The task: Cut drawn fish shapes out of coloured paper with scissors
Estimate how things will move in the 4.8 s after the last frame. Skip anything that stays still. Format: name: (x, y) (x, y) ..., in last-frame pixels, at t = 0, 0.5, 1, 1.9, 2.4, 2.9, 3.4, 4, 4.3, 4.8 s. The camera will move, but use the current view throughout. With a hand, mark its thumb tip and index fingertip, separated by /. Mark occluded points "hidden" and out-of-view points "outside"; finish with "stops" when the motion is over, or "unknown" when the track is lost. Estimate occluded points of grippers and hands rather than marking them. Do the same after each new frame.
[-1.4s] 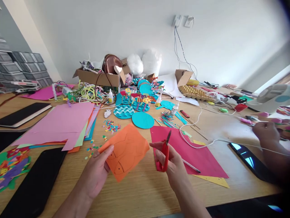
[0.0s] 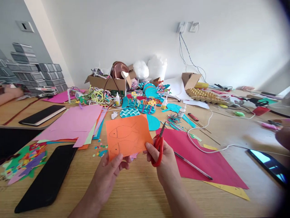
red-handled scissors: (159, 144) (152, 154) (144, 181) (144, 178) (145, 180) (147, 182) stops
orange paper with fish drawings: (129, 137) (116, 139) (113, 140) (117, 141) (118, 141) (121, 142) (123, 142) (124, 144) (125, 143) (128, 146)
left hand: (124, 151)/(127, 151) (130, 147)/(129, 152) (128, 146)/(129, 148) (129, 149)/(131, 151) (130, 151)/(132, 154) (132, 155)/(134, 158) (132, 156)/(134, 159) (131, 155)/(134, 157) (131, 150)/(131, 154) (133, 153)/(133, 152)
right hand: (145, 142)/(150, 148) (142, 149)/(144, 159) (133, 172)/(139, 189) (134, 172)/(141, 188) (135, 175)/(146, 189) (137, 176)/(147, 192) (137, 179)/(147, 193) (139, 177)/(148, 194) (138, 177)/(143, 194) (140, 172)/(131, 190)

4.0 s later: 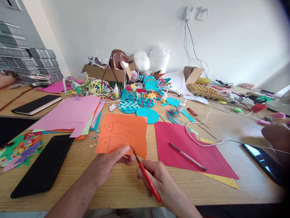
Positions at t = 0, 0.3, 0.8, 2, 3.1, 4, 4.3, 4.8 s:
red-handled scissors: (145, 173) (144, 171) (144, 172) (151, 170) (152, 171) stops
orange paper with fish drawings: (122, 134) (122, 134) (126, 137) (132, 139) (132, 144) (129, 148) (129, 150) (128, 154)
left hand: (129, 146)/(131, 148) (128, 141)/(128, 145) (131, 143)/(130, 143) (131, 149)/(131, 143) (130, 149)/(132, 143) (128, 150)/(130, 144) (129, 151)/(130, 145) (128, 154)/(132, 147)
right hand: (136, 166)/(144, 183) (134, 166)/(139, 182) (136, 162)/(128, 178) (145, 158)/(135, 170) (147, 159)/(139, 175) (145, 161)/(142, 179) (146, 162)/(147, 183) (145, 165)/(146, 185)

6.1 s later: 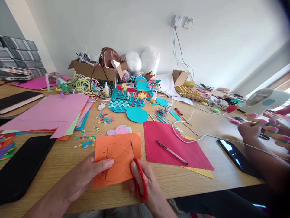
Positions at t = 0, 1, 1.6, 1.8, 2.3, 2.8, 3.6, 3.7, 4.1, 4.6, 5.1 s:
red-handled scissors: (138, 170) (140, 169) (142, 149) (149, 136) (141, 141) (133, 183) (132, 174) stops
orange paper with fish drawings: (116, 158) (116, 162) (116, 166) (117, 148) (110, 135) (105, 131) (110, 133) (110, 133) (110, 134) (111, 134) (113, 134)
left hand: (116, 158)/(123, 151) (117, 162)/(125, 154) (104, 144)/(113, 141) (94, 131)/(111, 133) (119, 145)/(119, 145) (113, 138)/(115, 145) (119, 141)/(121, 144) (119, 141)/(121, 146) (118, 142)/(121, 147) (119, 143)/(122, 146) (121, 144)/(123, 145)
right hand: (132, 160)/(132, 182) (133, 158)/(132, 179) (134, 153)/(137, 151) (135, 141)/(141, 142) (129, 139)/(132, 144) (124, 179)/(133, 201) (121, 169)/(124, 189) (121, 168)/(124, 188) (122, 167)/(124, 188) (123, 167)/(127, 187) (123, 168)/(128, 187)

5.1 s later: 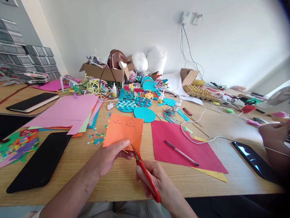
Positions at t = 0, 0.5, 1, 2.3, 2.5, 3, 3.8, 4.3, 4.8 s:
red-handled scissors: (144, 170) (144, 170) (144, 170) (148, 177) (148, 177) (149, 176) (148, 175) (150, 174) (151, 175)
orange paper with fish drawings: (124, 132) (124, 132) (125, 134) (127, 141) (127, 141) (128, 144) (127, 145) (128, 147) (129, 151)
left hand: (132, 141)/(133, 142) (133, 142)/(136, 143) (133, 142)/(137, 144) (127, 140)/(130, 135) (128, 142)/(129, 136) (131, 147)/(130, 144) (130, 146)/(130, 137) (131, 148)/(132, 138) (132, 151)/(132, 142)
right hand: (134, 164)/(139, 183) (134, 164)/(137, 182) (134, 164)/(138, 182) (141, 166)/(136, 184) (141, 165)/(134, 182) (142, 164)/(134, 181) (141, 163)/(139, 184) (142, 162)/(143, 185) (143, 162)/(145, 184)

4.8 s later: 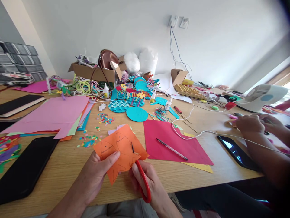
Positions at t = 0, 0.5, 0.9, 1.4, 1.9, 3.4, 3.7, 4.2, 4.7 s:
red-handled scissors: (141, 173) (141, 172) (140, 171) (140, 172) (140, 173) (141, 172) (142, 169) (140, 156) (129, 169)
orange paper with fish drawings: (119, 151) (118, 154) (118, 155) (116, 159) (116, 163) (116, 168) (117, 167) (109, 142) (118, 132)
left hand: (122, 151)/(123, 142) (122, 153)/(125, 146) (122, 154)/(126, 147) (121, 157)/(126, 149) (120, 162)/(127, 153) (120, 169)/(130, 157) (121, 166)/(130, 154) (112, 142)/(116, 138) (120, 133)/(121, 125)
right hand: (132, 161)/(135, 183) (133, 165)/(133, 185) (133, 163)/(136, 183) (132, 164)/(137, 183) (132, 166)/(139, 185) (132, 166)/(141, 182) (133, 163)/(141, 179) (137, 163)/(142, 163) (134, 174)/(131, 173)

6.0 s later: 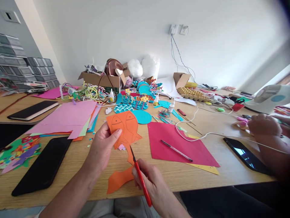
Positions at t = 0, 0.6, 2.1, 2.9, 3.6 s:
orange paper with fish drawings: (124, 128) (126, 132) (127, 136) (129, 139) (129, 141)
left hand: (123, 129)/(123, 122) (125, 132)/(125, 124) (129, 135)/(129, 130) (130, 139)/(131, 136) (130, 139)/(131, 139)
right hand: (132, 167)/(139, 181) (132, 164)/(137, 177) (134, 161)/(137, 177) stops

